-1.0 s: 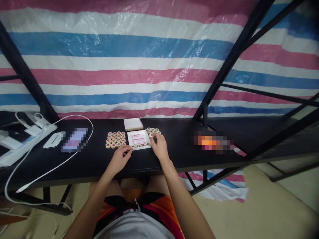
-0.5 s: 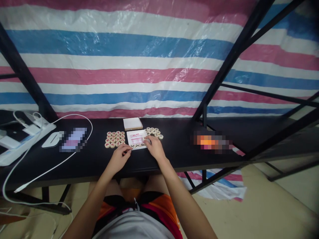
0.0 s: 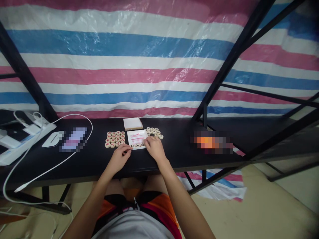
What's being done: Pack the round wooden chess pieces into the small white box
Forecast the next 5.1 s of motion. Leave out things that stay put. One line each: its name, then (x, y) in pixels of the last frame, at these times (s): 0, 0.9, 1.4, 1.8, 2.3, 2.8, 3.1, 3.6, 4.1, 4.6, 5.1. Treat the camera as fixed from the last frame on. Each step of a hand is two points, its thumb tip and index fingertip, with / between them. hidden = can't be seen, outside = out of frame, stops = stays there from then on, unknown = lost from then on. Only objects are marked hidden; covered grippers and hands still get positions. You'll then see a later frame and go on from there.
round wooden chess piece: (161, 137) (161, 137) (160, 136) (159, 138) (149, 138) (144, 140) (144, 141) stops
right hand: (145, 140)/(145, 143) (148, 138)/(147, 139) (160, 141)/(157, 135) (160, 141)/(158, 138) (149, 138)/(147, 135) (144, 141)/(142, 140) (143, 142)/(142, 140) (142, 142)/(141, 143) (141, 142)/(139, 142) (140, 143)/(140, 145) (149, 140)/(144, 139)

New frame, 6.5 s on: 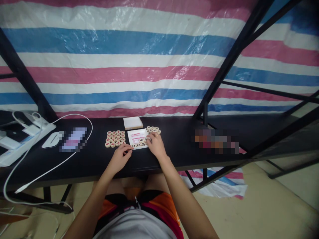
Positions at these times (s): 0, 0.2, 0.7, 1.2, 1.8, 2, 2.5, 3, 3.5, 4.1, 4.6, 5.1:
round wooden chess piece: hidden hidden hidden hidden (156, 135) (157, 138) (138, 140) stops
round wooden chess piece: hidden hidden hidden hidden (151, 137) (151, 137) (151, 137) (151, 137) (151, 137) (153, 137) (154, 138) (157, 140)
right hand: (148, 139)/(146, 138) (146, 139)/(144, 139) (143, 141)/(140, 140) (152, 138)/(149, 136) (156, 140)/(154, 135) (157, 139)/(157, 137) (138, 141)/(137, 141) (141, 143)/(136, 142) (139, 144)/(134, 142) (155, 138)/(151, 132) (156, 140)/(155, 138) (155, 141)/(155, 139)

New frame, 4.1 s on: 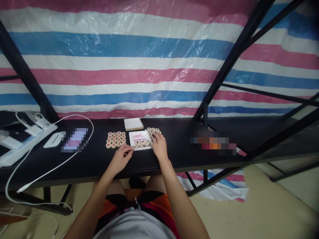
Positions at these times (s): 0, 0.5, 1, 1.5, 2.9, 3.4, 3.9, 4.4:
round wooden chess piece: (153, 138) (154, 139) (157, 141) (135, 154) (135, 142) (135, 142) (135, 142) hidden
left hand: (132, 151)/(135, 151) (131, 151)/(135, 151) (131, 152)/(135, 152) (135, 157)/(138, 157) (140, 147)/(138, 143) (141, 149)/(140, 141) (145, 145)/(143, 139) (154, 134)/(154, 135)
right hand: (155, 139)/(151, 133) (156, 141)/(156, 139) (156, 142)/(155, 140) (137, 158)/(135, 158) (148, 149)/(145, 146) (149, 149)/(146, 145) (152, 147)/(149, 145) (152, 147)/(149, 146)

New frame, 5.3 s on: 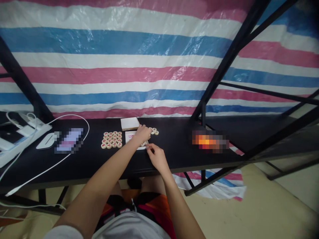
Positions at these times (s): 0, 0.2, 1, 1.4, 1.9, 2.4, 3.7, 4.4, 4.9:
round wooden chess piece: (147, 129) (146, 128) (128, 140) (129, 140) hidden hidden hidden hidden hidden
round wooden chess piece: (157, 133) (157, 133) (157, 133) (157, 133) (156, 133) (144, 137) (141, 139) stops
round wooden chess piece: (153, 132) (153, 132) (153, 132) (153, 132) (153, 132) hidden hidden (152, 134) (142, 138)
left hand: (149, 135)/(149, 134) (147, 131)/(148, 128) (129, 142)/(130, 141) (129, 143)/(131, 140) (128, 143)/(130, 142) stops
right hand: (148, 148)/(145, 147) (148, 148)/(145, 147) (148, 148)/(145, 147) (153, 140)/(152, 135) (156, 135)/(156, 133) (144, 138)/(142, 137) (143, 138)/(141, 140) (152, 136)/(151, 134) (140, 140)/(140, 141)

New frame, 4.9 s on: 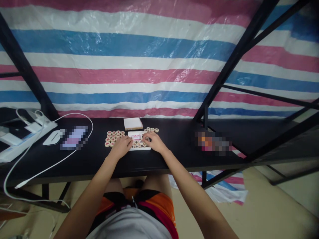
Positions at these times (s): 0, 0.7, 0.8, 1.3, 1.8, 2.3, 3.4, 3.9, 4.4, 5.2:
round wooden chess piece: (157, 130) (157, 130) (157, 130) (157, 130) (157, 130) (157, 130) (156, 132) (156, 133) (140, 135) (138, 138)
left hand: (132, 141)/(133, 143) (132, 142)/(133, 144) (132, 142)/(133, 144) (132, 142)/(133, 144) (132, 142)/(133, 144) (132, 142)/(133, 143) (139, 149)/(134, 147) (139, 149)/(133, 149) (139, 150)/(134, 150) (148, 149)/(152, 150)
right hand: (143, 140)/(143, 140) (143, 139)/(142, 139) (142, 139)/(141, 139) (142, 140)/(140, 140) (142, 140)/(139, 140) (142, 141)/(139, 141) (155, 135)/(154, 131) (156, 133)/(156, 133) (139, 136)/(138, 136) (152, 131)/(149, 131)

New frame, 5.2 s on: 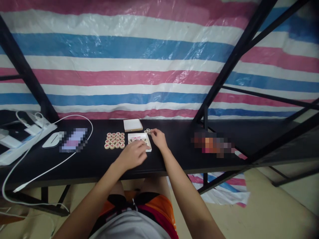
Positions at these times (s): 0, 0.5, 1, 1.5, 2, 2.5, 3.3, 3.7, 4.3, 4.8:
round wooden chess piece: (150, 133) (151, 133) (150, 133) (149, 131) (146, 136) stops
right hand: (152, 132)/(149, 132) (152, 135)/(151, 131) (151, 135)/(150, 132) (149, 132)/(149, 132) (144, 137)/(143, 137) (144, 137)/(142, 139) (152, 135)/(149, 132) (152, 136)/(150, 131) (152, 135)/(151, 133) (149, 132)/(149, 132)

